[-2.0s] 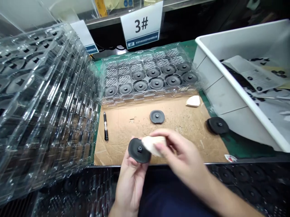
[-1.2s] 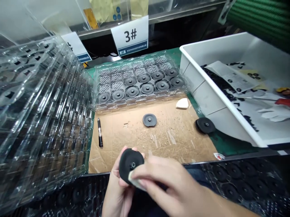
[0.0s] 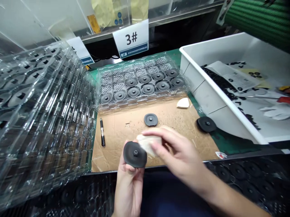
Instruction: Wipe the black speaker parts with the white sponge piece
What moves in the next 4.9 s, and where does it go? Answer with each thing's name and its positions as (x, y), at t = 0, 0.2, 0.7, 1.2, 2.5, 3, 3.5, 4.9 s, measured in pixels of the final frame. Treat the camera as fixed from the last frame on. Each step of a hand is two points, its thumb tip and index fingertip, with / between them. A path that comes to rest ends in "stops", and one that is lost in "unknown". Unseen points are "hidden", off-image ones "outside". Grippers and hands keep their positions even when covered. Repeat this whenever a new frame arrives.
black oval speaker part: (135, 154) (130, 162) (139, 171) (140, 174) hidden hidden (119, 159) hidden
white wedge sponge piece: (149, 143) (138, 172) (137, 156) (151, 139) (146, 164) (116, 159) (149, 149) (131, 185)
left hand: (130, 162)/(127, 144) (135, 164)/(129, 149) (136, 171)/(137, 151) (125, 175)/(137, 152) unknown
right hand: (150, 146)/(141, 142) (134, 163)/(124, 168) (151, 164)/(139, 167) (153, 140)/(145, 136) (151, 162)/(136, 168) (137, 161)/(122, 161) (152, 147)/(145, 143) (142, 177)/(129, 182)

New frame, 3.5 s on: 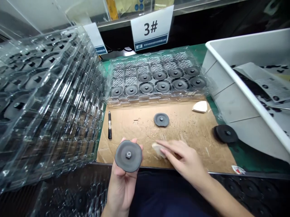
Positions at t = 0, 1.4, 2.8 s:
black oval speaker part: (128, 156) hidden (141, 161)
white wedge sponge piece: (159, 149) (146, 191) (176, 157)
right hand: (161, 148)/(154, 142) (159, 184)/(142, 185) (179, 152)/(170, 146)

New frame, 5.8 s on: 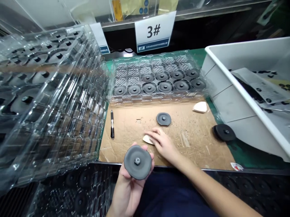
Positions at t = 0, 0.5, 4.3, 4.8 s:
black oval speaker part: (138, 162) (144, 161) hidden hidden
left hand: (122, 167)/(133, 145) (138, 169)/(129, 141) unknown
right hand: (153, 136)/(145, 134) (162, 156)/(152, 158) unknown

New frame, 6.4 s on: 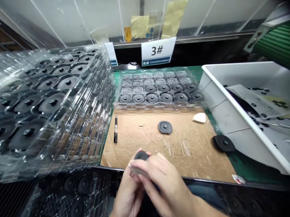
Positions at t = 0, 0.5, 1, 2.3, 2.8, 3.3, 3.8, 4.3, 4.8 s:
black oval speaker part: (141, 159) (161, 172) (170, 184) (163, 176) (166, 178) (155, 162) (149, 164) (157, 167) (168, 171)
white wedge sponge piece: (137, 171) (176, 167) (153, 167) (173, 157) (171, 146) (166, 156) (157, 168) (164, 156) (164, 148)
left hand: (135, 168)/(139, 150) (156, 185)/(154, 155) (165, 188)/(166, 161) (155, 181)/(155, 156) (162, 178)/(162, 156) (143, 164)/(151, 147) (147, 172)/(143, 153) unknown
right hand: (147, 172)/(135, 162) (183, 170)/(169, 163) (173, 167)/(156, 172) (185, 169)/(166, 167) (178, 147)/(165, 145) (171, 159)/(164, 152) (155, 168)/(145, 169) (180, 167)/(165, 166) (170, 150)/(160, 150)

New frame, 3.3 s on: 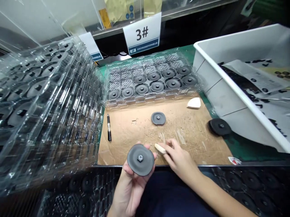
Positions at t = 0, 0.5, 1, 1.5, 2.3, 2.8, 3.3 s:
black oval speaker part: (140, 160) (135, 162) (142, 165) (151, 169) (138, 160) (141, 163) (146, 168)
white wedge sponge piece: (160, 148) (139, 168) (145, 155) (147, 145) (143, 171) (148, 147) (142, 144)
left hand: (126, 164)/(138, 144) (132, 172)/(131, 150) unknown
right hand: (165, 150)/(158, 144) (137, 168)/(127, 170) (160, 166)/(146, 165) (153, 146)/(144, 147) (140, 168)/(129, 170) (162, 157)/(147, 157) (149, 147)/(138, 147)

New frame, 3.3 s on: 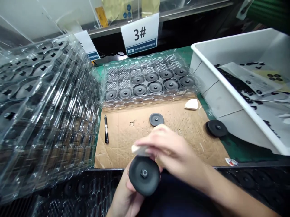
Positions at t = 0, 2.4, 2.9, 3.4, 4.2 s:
black oval speaker part: (144, 175) (141, 172) (138, 175) (134, 179) (134, 167)
white wedge sponge piece: (140, 149) (155, 155) (122, 180) (135, 154) (140, 186)
right hand: (147, 152)/(136, 153) (157, 152)/(150, 148) (131, 185)/(125, 182) (142, 155)/(129, 158) (137, 182)/(124, 178)

